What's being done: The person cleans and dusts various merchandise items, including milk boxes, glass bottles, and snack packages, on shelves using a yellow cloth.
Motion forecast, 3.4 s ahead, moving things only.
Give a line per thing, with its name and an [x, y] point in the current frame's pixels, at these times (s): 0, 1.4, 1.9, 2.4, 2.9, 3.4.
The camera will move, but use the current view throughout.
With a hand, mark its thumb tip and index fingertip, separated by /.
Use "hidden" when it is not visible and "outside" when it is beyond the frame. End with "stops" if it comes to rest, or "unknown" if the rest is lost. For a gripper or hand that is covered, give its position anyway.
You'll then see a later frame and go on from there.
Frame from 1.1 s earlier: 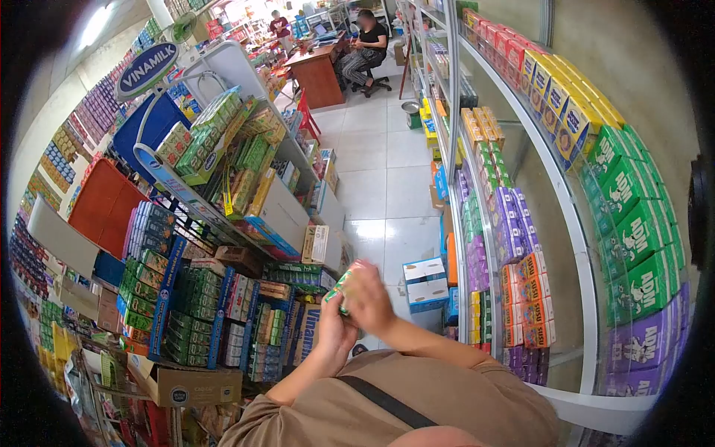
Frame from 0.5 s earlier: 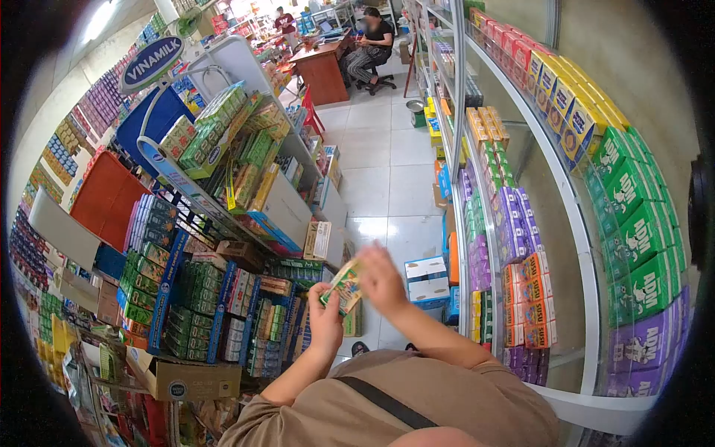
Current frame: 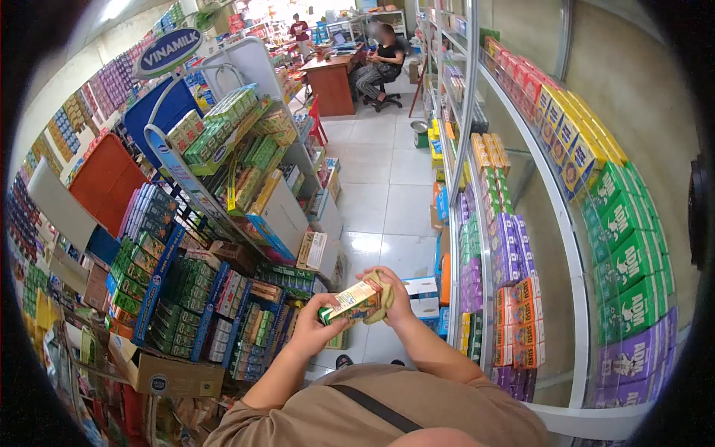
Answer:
small green and cream milk carton: [349, 301] [325, 289] [326, 289] [335, 297] [274, 274] [186, 261]
yellow cloth: [381, 301] [352, 309] [350, 314] [359, 309] [327, 341] [344, 332]
left hand: [345, 320]/[336, 305] [324, 280]/[309, 249] [321, 280]/[311, 251] [307, 273]/[320, 252] [260, 263]/[249, 255] [187, 260]/[169, 254]
right hand: [380, 275]/[368, 271] [351, 310]/[350, 289] [348, 310]/[349, 288] [365, 297]/[357, 280] [324, 334]/[320, 322] [337, 320]/[337, 312]

